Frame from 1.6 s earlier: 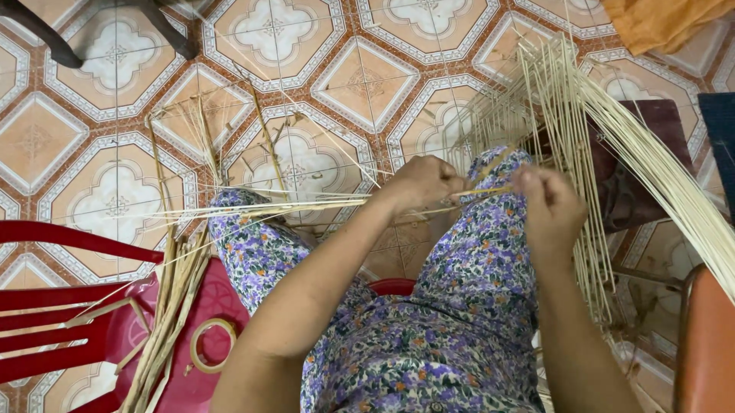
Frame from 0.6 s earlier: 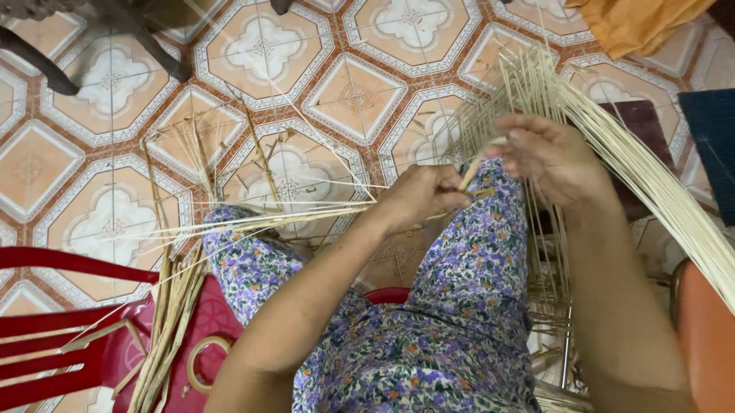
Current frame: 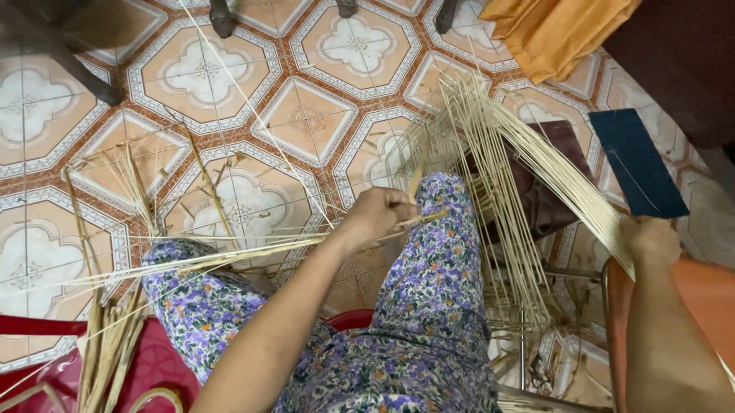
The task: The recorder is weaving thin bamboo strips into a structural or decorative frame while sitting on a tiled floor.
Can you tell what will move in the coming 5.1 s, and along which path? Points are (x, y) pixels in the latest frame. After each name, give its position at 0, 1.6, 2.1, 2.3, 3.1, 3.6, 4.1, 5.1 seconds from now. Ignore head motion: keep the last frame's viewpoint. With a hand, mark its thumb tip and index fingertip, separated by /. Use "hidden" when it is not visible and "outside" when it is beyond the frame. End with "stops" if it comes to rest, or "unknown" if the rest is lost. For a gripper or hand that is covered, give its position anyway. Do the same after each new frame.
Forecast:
rectangular frame with bamboo spokes: (310, 244) (303, 242) (302, 247) (304, 249) (303, 252) (303, 253) (299, 246) (294, 249)
long thin bamboo strip: hidden (688, 100) (623, 152) (581, 186) (405, 290) (384, 319) (402, 307) hidden
left hand: (415, 212)/(414, 217) (404, 213)/(418, 204) (417, 206)/(415, 210) (409, 189)/(416, 199) (398, 183)/(416, 195) (392, 181)/(410, 202) (387, 176)/(397, 209) (397, 214)/(376, 217)
right hand: (624, 218)/(636, 216) (703, 168)/(698, 167) unknown

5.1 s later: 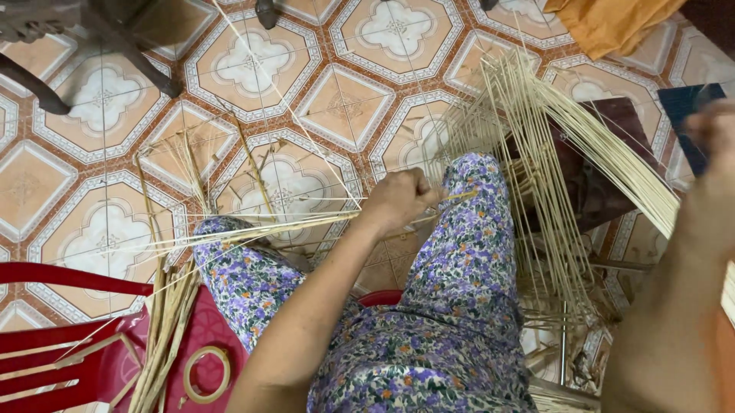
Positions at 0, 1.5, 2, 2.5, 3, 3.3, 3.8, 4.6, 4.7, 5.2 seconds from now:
long thin bamboo strip: hidden (566, 201) (563, 206) (569, 204) (564, 181) (565, 185) (553, 181) (558, 176) (557, 174) (550, 178)
flat tan wrapping strip: hidden (523, 131) (483, 106) (472, 140) (463, 156) (464, 167) (457, 207) (493, 193) (479, 136) (464, 203)
left hand: (446, 194)/(424, 197) (486, 172)/(498, 155) (463, 164)/(470, 132) (440, 200)/(437, 193) (446, 194)/(444, 189) (448, 191)/(443, 185) (437, 204)/(443, 196) (451, 209)/(457, 188) (451, 205)/(457, 188) (444, 208)/(454, 198)
right hand: (689, 127)/(680, 126) (453, 186)/(454, 181) (447, 194)/(443, 191) (459, 201)/(455, 189) (463, 194)/(462, 187) (464, 195)/(461, 187) (454, 214)/(460, 192) (495, 170)/(465, 171) (500, 174)/(472, 173) (479, 212)/(473, 213)

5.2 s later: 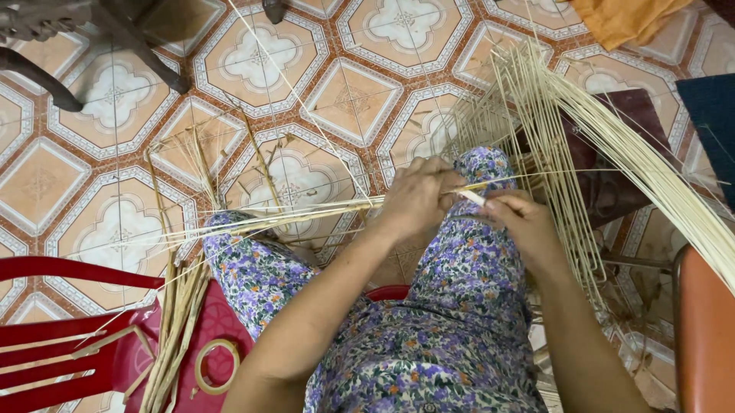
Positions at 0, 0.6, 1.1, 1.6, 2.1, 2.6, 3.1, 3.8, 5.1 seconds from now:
long thin bamboo strip: (563, 171) (560, 167) (566, 171) (459, 133) hidden hidden hidden hidden hidden
flat tan wrapping strip: (473, 197) (487, 190) (470, 201) (508, 215) (503, 177) (481, 183) (490, 192) (474, 193) (477, 187)
left hand: (451, 203)/(462, 193) (464, 176)/(457, 180) (467, 180)/(466, 183) (468, 165)/(457, 161) (461, 180)/(468, 182) (468, 191)/(466, 186) (465, 195)/(469, 190) (475, 191)/(463, 191) (470, 196)/(468, 184)
right hand: (489, 206)/(482, 208) (502, 187)/(485, 190) (472, 214)/(469, 208) (512, 203)/(492, 210) (516, 169)/(486, 168) (525, 186)/(491, 186) (507, 191)/(495, 202) (477, 205)/(471, 200) (489, 182)/(478, 177)

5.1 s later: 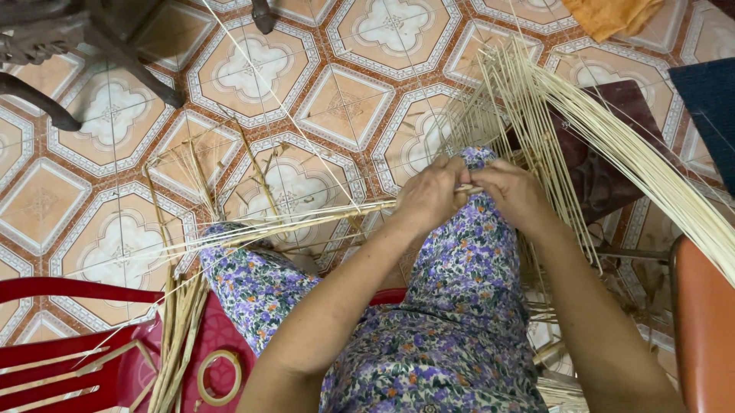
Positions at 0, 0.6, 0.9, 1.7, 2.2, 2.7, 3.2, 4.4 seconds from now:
rectangular frame with bamboo spokes: (354, 217) (352, 216) (353, 215) (353, 217) (346, 219) (343, 223) (349, 236) (352, 233)
left hand: (461, 197)/(458, 185) (462, 193)/(463, 185) (464, 193)/(464, 180) (462, 194)/(462, 185) (463, 199)/(466, 181) (466, 209)/(468, 184) (471, 196)/(467, 189) (469, 202)/(470, 198)
right hand: (480, 182)/(469, 177) (484, 185)/(477, 171) (471, 200)/(477, 189) (473, 191)/(471, 187) (491, 197)/(488, 198) (512, 196)/(509, 194) (480, 207)/(486, 175) (506, 192)/(508, 196)

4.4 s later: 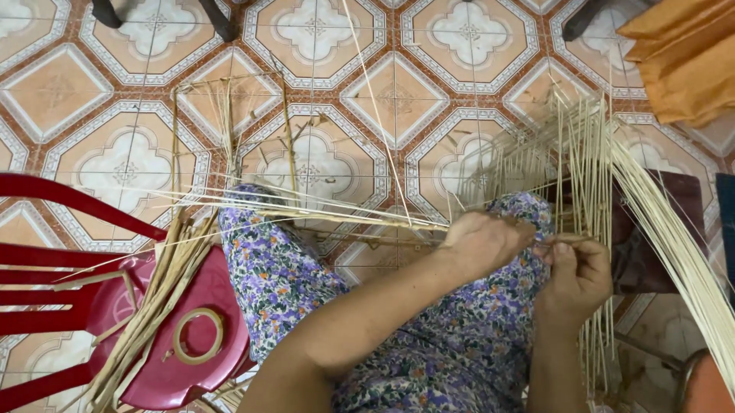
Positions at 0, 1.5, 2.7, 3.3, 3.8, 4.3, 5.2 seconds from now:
rectangular frame with bamboo spokes: (388, 229) (399, 225) (402, 222) (402, 224) (400, 224) (401, 230) (416, 189)
left hand: (517, 239)/(517, 235) (414, 189)/(429, 182) (390, 166)/(383, 164) (296, 225)/(253, 222) (326, 150)/(320, 143) (329, 222)/(312, 221) (287, 294)/(278, 290)
right hand: (563, 242)/(564, 247) (428, 207)/(418, 186) (394, 206)/(394, 210) (390, 201)/(396, 206) (399, 195)/(405, 207) (404, 212)/(404, 219) (402, 284)/(404, 286)

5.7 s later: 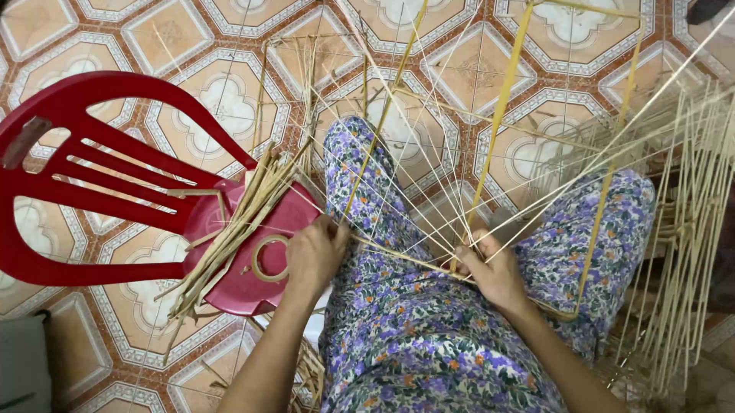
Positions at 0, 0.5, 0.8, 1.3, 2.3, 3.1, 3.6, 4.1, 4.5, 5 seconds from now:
rectangular frame with bamboo spokes: (485, 155) (480, 150) (476, 148) (492, 154) (494, 156) (487, 152) (499, 149) (498, 147) (505, 143) (518, 137)
left hand: (344, 224)/(333, 234) (338, 237)/(342, 242) (431, 205)/(431, 202) (377, 220)/(369, 220) (384, 202)/(377, 181) (419, 232)/(415, 211) (408, 191)/(415, 182) (380, 241)/(390, 227) (378, 235)/(394, 220) (384, 143)/(390, 143)
right hand: (460, 249)/(464, 252) (463, 247)/(464, 248) (452, 251)/(451, 242) (459, 240)/(455, 237) (428, 258)/(446, 244) (441, 250)/(442, 238) (396, 249)/(409, 236) (481, 200)/(483, 196) (532, 193)/(540, 178) (526, 196)/(530, 187)

